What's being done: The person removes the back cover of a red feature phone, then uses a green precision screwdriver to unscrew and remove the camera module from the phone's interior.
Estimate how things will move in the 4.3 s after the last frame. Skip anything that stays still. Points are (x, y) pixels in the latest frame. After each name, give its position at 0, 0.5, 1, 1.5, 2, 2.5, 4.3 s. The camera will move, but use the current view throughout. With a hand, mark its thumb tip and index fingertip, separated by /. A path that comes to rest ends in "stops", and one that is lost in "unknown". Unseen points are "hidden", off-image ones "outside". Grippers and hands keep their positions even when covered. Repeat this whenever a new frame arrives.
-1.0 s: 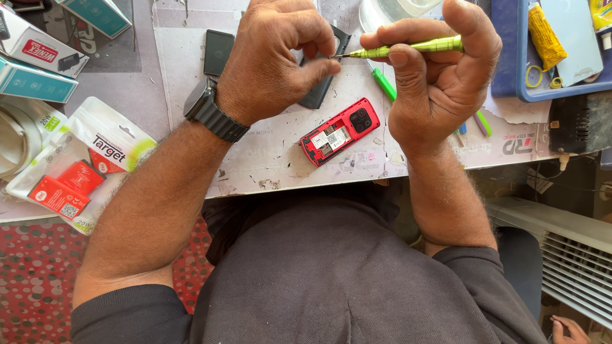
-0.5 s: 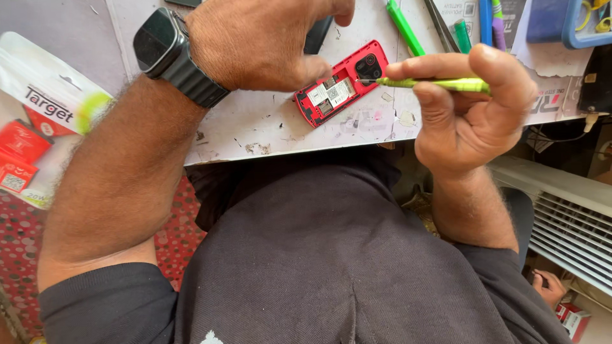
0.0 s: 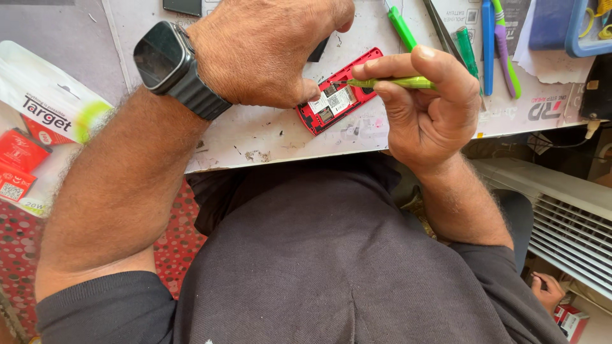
green precision screwdriver: (394, 83) (383, 81) (411, 84) (442, 81) (442, 81) (432, 85) (445, 97)
left hand: (314, 82)/(340, 23) (315, 84)/(337, 28) (317, 53)/(333, 20) (338, 101)/(333, 88) (341, 92)/(324, 96) (339, 83)/(319, 99) unknown
right hand: (382, 87)/(423, 50) (374, 88)/(407, 48) (407, 91)/(465, 41) (440, 93)/(525, 32) (434, 94)/(523, 29) (425, 96)/(509, 32) (434, 101)/(503, 55)

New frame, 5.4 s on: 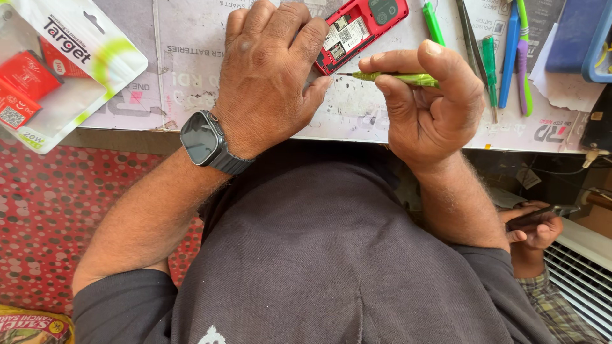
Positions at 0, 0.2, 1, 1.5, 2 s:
green precision screwdriver: (397, 78) (396, 78) (394, 77) (393, 77) (376, 83)
left hand: (323, 80)/(320, 30) (326, 79)/(321, 29) (327, 81)/(323, 29) (327, 82)/(325, 31) (327, 77)/(330, 44)
right hand: (383, 84)/(431, 43) (381, 82)/(426, 43) (380, 83)/(425, 42) (379, 85)/(423, 47) (362, 87)/(392, 56)

